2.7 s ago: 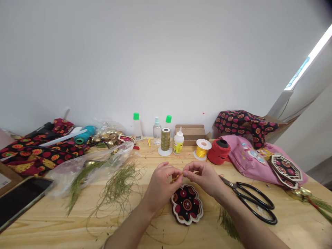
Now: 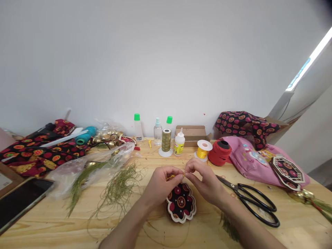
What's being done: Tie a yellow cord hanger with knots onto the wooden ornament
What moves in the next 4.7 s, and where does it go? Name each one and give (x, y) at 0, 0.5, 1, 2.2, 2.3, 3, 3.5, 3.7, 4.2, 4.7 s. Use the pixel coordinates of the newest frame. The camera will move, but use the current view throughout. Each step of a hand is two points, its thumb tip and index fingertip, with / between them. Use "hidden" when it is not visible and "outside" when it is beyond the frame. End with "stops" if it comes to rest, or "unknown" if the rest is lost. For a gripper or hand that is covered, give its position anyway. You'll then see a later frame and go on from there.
flower-shaped wooden ornament with patterned fabric: (181, 202) (185, 204) (187, 206) (190, 207) (191, 207) (190, 206) (193, 210) (193, 210) (190, 205) (188, 204)

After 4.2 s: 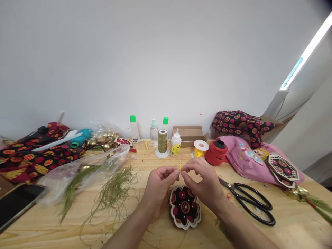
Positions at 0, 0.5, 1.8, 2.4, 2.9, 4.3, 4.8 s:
right hand: (185, 172)/(183, 173) (185, 170)/(184, 174) (184, 172)/(183, 174) (187, 173)/(188, 177) (186, 175)/(182, 175) (185, 176)/(183, 180) (184, 174)/(182, 174)

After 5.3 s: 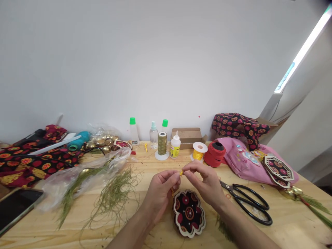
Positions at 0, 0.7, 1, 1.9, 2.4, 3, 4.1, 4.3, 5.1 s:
flower-shaped wooden ornament with patterned fabric: (189, 213) (194, 218) (192, 217) (189, 215) (190, 216) (185, 210) (185, 209) (187, 212) (188, 214)
right hand: (186, 172)/(184, 172) (185, 176)/(184, 177) (185, 176)/(185, 179) (184, 174)/(186, 177) (185, 175)/(186, 180) (187, 174)/(185, 178) (187, 177)/(183, 182) (187, 177)/(181, 180) (184, 175)/(183, 177)

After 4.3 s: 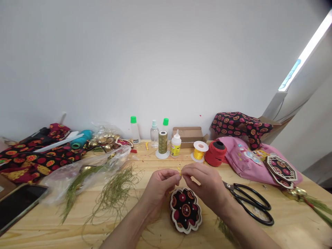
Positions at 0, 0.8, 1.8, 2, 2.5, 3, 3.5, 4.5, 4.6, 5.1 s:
flower-shaped wooden ornament with patterned fabric: (186, 210) (187, 212) (181, 204) (182, 204) (182, 206) (182, 206) (182, 206) (185, 210) (185, 211) (189, 213)

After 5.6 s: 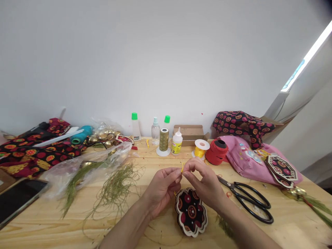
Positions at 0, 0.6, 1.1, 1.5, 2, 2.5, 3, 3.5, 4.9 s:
flower-shaped wooden ornament with patterned fabric: (191, 212) (193, 214) (194, 213) (196, 213) (199, 207) (198, 207) (195, 209) (191, 208) (194, 213)

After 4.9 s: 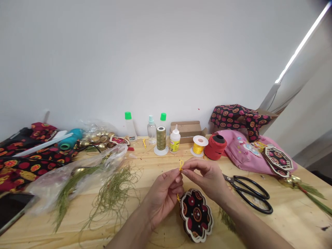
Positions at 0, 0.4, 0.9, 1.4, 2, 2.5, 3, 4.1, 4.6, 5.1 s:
flower-shaped wooden ornament with patterned fabric: (197, 214) (197, 215) (195, 209) (187, 195) (183, 198) (180, 202) (174, 210) (182, 209) (178, 202) (180, 207)
yellow cord hanger: (181, 168) (182, 169) (180, 166) (170, 162) (168, 162) (166, 170) (166, 175) (165, 172) (166, 164) (169, 171)
black scissors: (244, 190) (244, 190) (244, 190) (241, 185) (239, 183) hidden hidden (221, 167) (242, 202) (200, 201)
left hand: (179, 169)/(181, 173) (180, 170)/(181, 177) (178, 168)/(179, 175) (169, 164)/(167, 171) (166, 164)/(165, 171) (164, 171)/(162, 181) (163, 175)/(161, 183) (164, 173)/(160, 180) (164, 165)/(162, 171) (167, 169)/(165, 183)
right hand: (184, 171)/(182, 172) (186, 171)/(185, 174) (183, 172)/(182, 174) (239, 169)/(234, 168) (249, 184)/(240, 171) unknown

